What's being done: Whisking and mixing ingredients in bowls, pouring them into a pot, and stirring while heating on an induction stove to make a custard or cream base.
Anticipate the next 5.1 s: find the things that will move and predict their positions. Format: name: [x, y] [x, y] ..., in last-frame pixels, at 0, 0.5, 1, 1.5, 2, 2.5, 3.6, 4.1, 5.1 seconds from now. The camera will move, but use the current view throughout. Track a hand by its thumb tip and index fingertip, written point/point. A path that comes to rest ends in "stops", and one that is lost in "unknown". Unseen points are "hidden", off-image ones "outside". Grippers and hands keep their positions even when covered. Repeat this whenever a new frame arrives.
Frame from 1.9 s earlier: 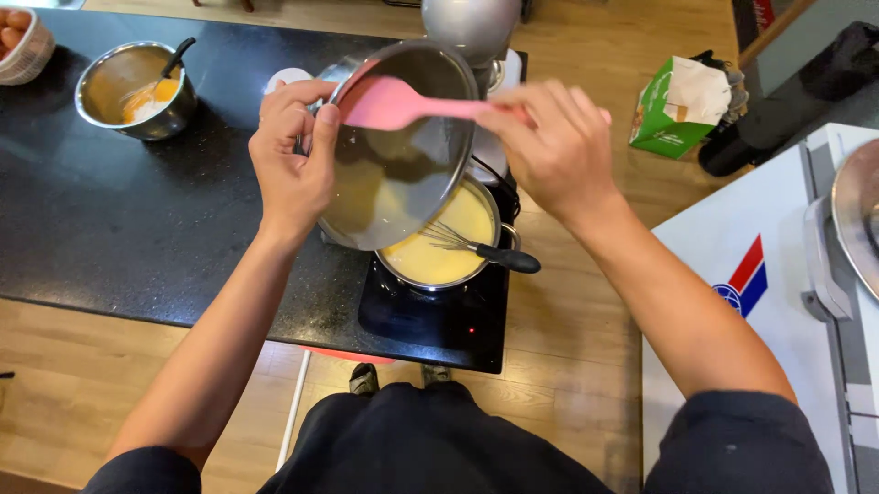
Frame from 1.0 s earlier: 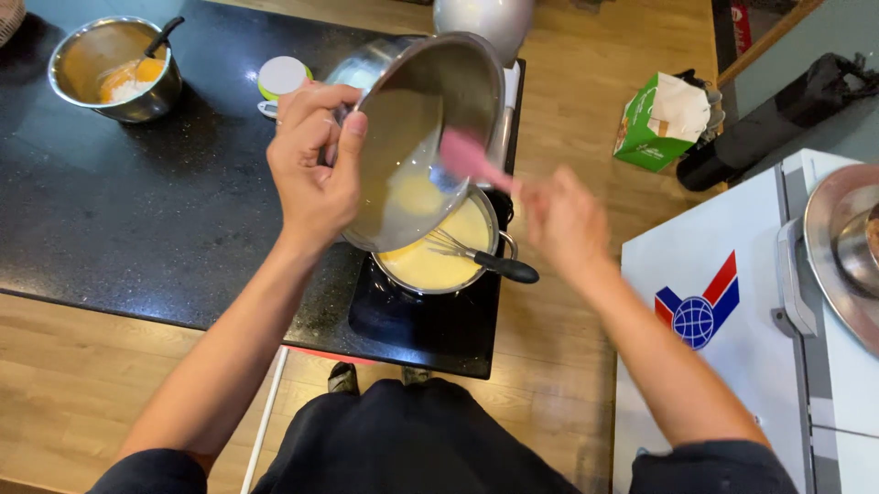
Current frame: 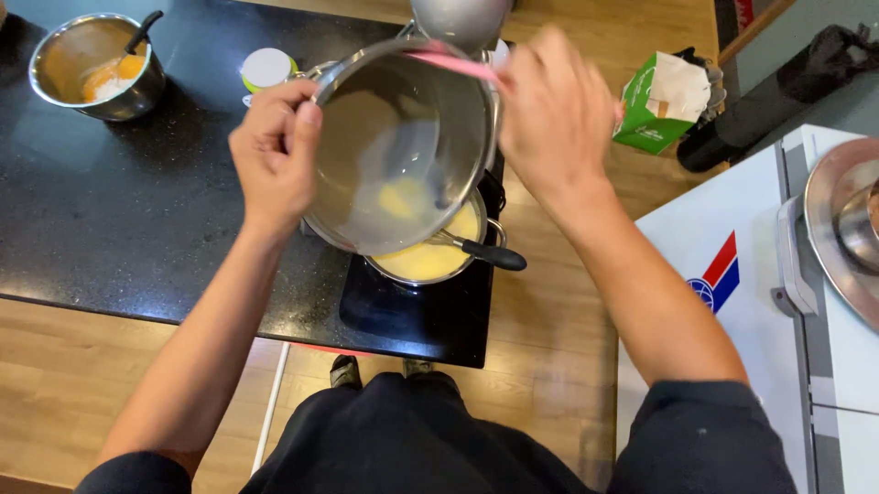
large stainless steel mixing bowl: [400, 147] [378, 135] [390, 140] [382, 135] [381, 126] [388, 128] [401, 150] [409, 132] [405, 155]
pink silicone spatula: [481, 70] [387, 159] [365, 190] [336, 123] [371, 40] [420, 50] [390, 194] [465, 142] [412, 160]
left hand: [313, 109]/[291, 148] [279, 96]/[260, 135] [294, 98]/[276, 135] [255, 86]/[275, 99] [243, 82]/[259, 110] [277, 80]/[266, 120] [321, 113]/[293, 149] [330, 108]/[297, 147] [356, 122]/[316, 154]
right hand: [509, 82]/[513, 78] [417, 160]/[432, 157] [390, 174]/[403, 167] [372, 109]/[377, 97] [425, 48]/[417, 38] [459, 72]/[451, 77] [424, 196]/[440, 190] [376, 165]/[392, 163] [442, 174]/[448, 170]

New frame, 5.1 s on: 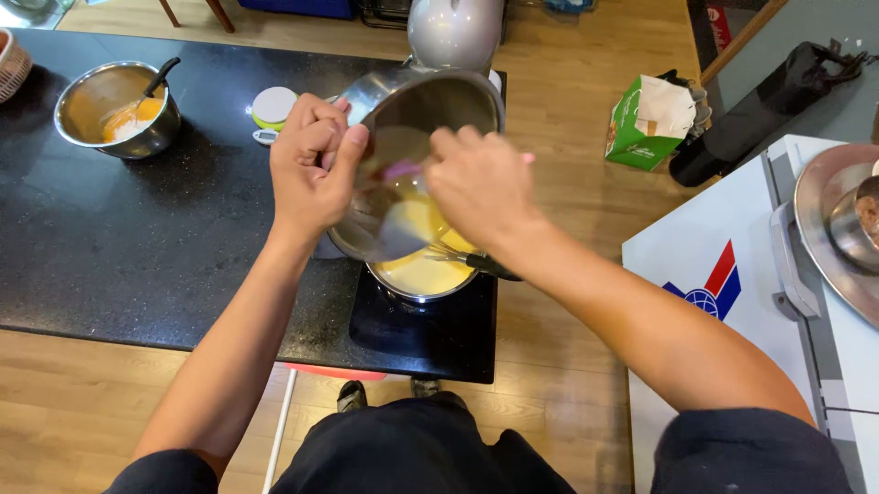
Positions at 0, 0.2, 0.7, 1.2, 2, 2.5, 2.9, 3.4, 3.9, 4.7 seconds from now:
large stainless steel mixing bowl: [411, 162] [407, 170] [424, 180] [417, 180] [414, 169] [412, 168] [404, 167] [399, 168] [397, 169] [364, 158]
pink silicone spatula: [416, 167] [432, 105] [497, 161] [441, 155] [441, 165] [446, 162] [448, 151] [444, 214] [446, 221] [427, 221]
left hand: [364, 134]/[329, 164] [371, 139]/[333, 170] [374, 156]/[340, 186] [362, 149]/[330, 182] [370, 141]/[336, 174] [373, 157]/[332, 189] [354, 134]/[325, 174] [340, 131]/[311, 176] [344, 128]/[306, 168] [347, 166]/[313, 188]
right hand: [444, 179]/[450, 175] [459, 127]/[455, 119] [418, 185]/[427, 185] [479, 165]/[475, 164] [471, 177]/[463, 173] [481, 173]/[469, 164] [480, 167]/[469, 163] [466, 228]/[458, 224] [467, 238]/[459, 231] [444, 238]/[438, 234]

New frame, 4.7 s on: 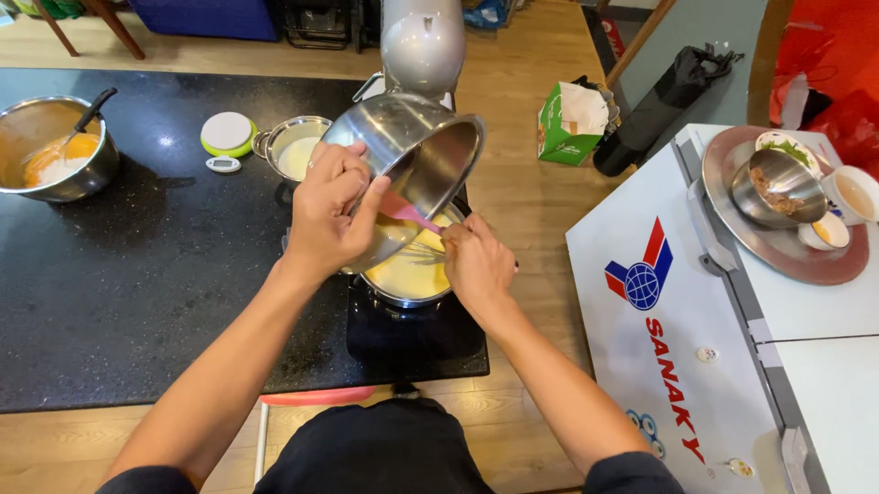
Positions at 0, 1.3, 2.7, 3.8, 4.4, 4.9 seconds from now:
large stainless steel mixing bowl: [398, 172] [400, 173] [383, 168] [395, 171] [403, 157] [434, 143]
pink silicone spatula: [433, 228] hidden [521, 220] [457, 245] stops
left hand: [383, 180]/[352, 204] [388, 229]/[368, 240] [378, 222]/[362, 224] [360, 206]/[338, 227] [364, 196]/[346, 216] [398, 187]/[384, 209]
right hand: [450, 242]/[444, 239] [467, 228]/[457, 218] [464, 221]/[448, 197] [497, 259]/[491, 251] [495, 251]/[487, 243] [502, 249]/[490, 241]

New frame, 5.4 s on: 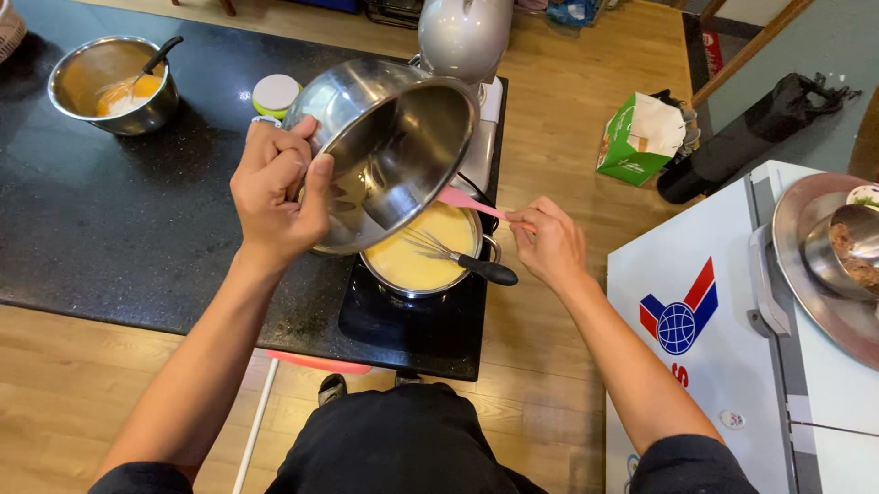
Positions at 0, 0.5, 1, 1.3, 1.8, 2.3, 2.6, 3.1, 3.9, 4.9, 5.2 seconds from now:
large stainless steel mixing bowl: [385, 151] [362, 147] [364, 148] [367, 134] [378, 145] [382, 141] [385, 147] [377, 145] [351, 146] [334, 159] [344, 160]
pink silicone spatula: [488, 210] [443, 240] [468, 209] [412, 183] [441, 193] [441, 227] [435, 162] [430, 186] [397, 184] [451, 227] [467, 204]
left hand: [328, 154]/[306, 183] [319, 169]/[311, 207] [324, 177]/[312, 217] [343, 188]/[322, 218] [340, 186]/[322, 207] [351, 190]/[332, 214] [349, 188]/[330, 212] [345, 187]/[330, 209] [332, 176]/[317, 194] [320, 188]/[308, 203] [309, 184]/[296, 204]
right hand: [515, 226]/[509, 218] [479, 247]/[473, 238] [502, 225]/[502, 217] [449, 200]/[423, 183] [482, 207]/[462, 200] [480, 225]/[461, 219] [462, 193]/[448, 170] [459, 213]/[455, 200] [409, 196]/[405, 183] [491, 240]/[484, 231] [508, 214]/[501, 207]

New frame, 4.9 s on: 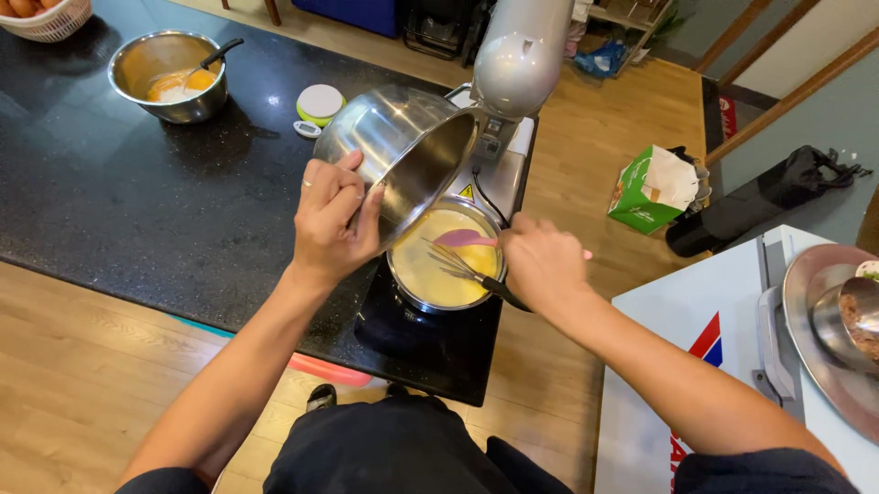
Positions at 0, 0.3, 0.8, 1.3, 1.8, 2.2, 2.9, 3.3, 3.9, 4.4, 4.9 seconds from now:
large stainless steel mixing bowl: [398, 161] [407, 162] [421, 161] [398, 166] [408, 149] [391, 147] [369, 150] [322, 142] [296, 175] [254, 194] [278, 223]
pink silicone spatula: [486, 242] [503, 222] [451, 258] [504, 228] [471, 263] [495, 253] [350, 264] [458, 254] [452, 280] [435, 284] [269, 244]
left hand: [380, 185]/[368, 197] [372, 180]/[357, 197] [392, 181]/[375, 202] [344, 123]/[316, 166] [363, 148]/[352, 189] [339, 145]/[332, 184] [309, 169]/[294, 210] [216, 141]/[234, 170] [182, 152]/[191, 187] [154, 181]/[168, 210] [188, 219]/[204, 233]
right hand: [523, 259]/[517, 250] [543, 237]/[537, 229] [504, 265]/[497, 256] [538, 245]/[536, 237] [517, 271]/[514, 260] [526, 276]/[529, 264] [372, 276]/[377, 275] [457, 298]/[470, 303] [440, 324]/[446, 329] [432, 330]/[440, 320] [234, 248]/[245, 249]

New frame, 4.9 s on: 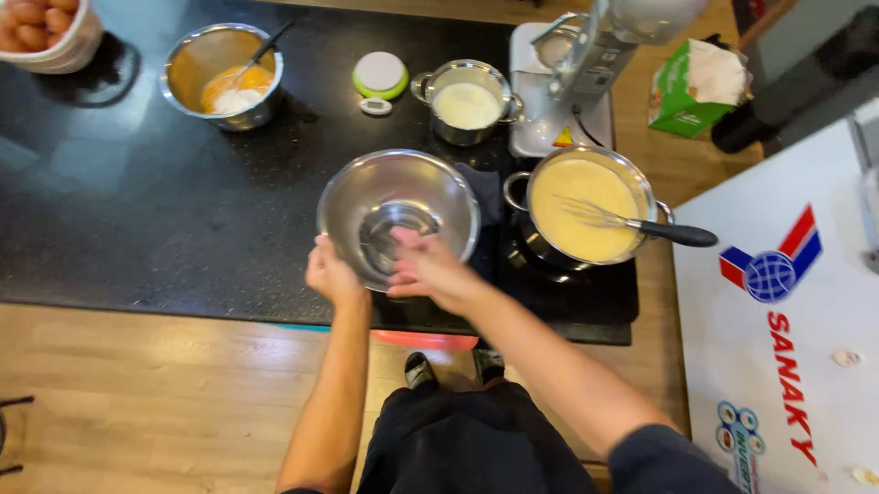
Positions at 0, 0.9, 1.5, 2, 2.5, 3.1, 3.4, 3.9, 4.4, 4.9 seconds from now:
large stainless steel mixing bowl: [398, 220] [384, 198] stops
pink silicone spatula: [405, 244] [396, 229] stops
wire whisk with black handle: [635, 224] [635, 224] [635, 224] [635, 224] [635, 224] [635, 224] [635, 224] [656, 206] [626, 199] [617, 169]
left hand: [319, 238]/[337, 249] [327, 248]/[312, 265] [418, 274]/[408, 269] [531, 256]/[516, 239] [506, 194]/[504, 192] [509, 185]/[515, 194] [507, 191]/[517, 203] [511, 193]/[516, 212] [517, 191]/[527, 210] [508, 196]/[518, 212]
right hand: [396, 258]/[397, 256] [608, 348]/[627, 301] [608, 347]/[601, 294] [591, 343]/[581, 289] [585, 331]/[581, 280] [583, 343]/[569, 295] [701, 241]/[701, 247] [691, 164]/[697, 191] [685, 144]/[689, 171] [663, 115]/[675, 138]

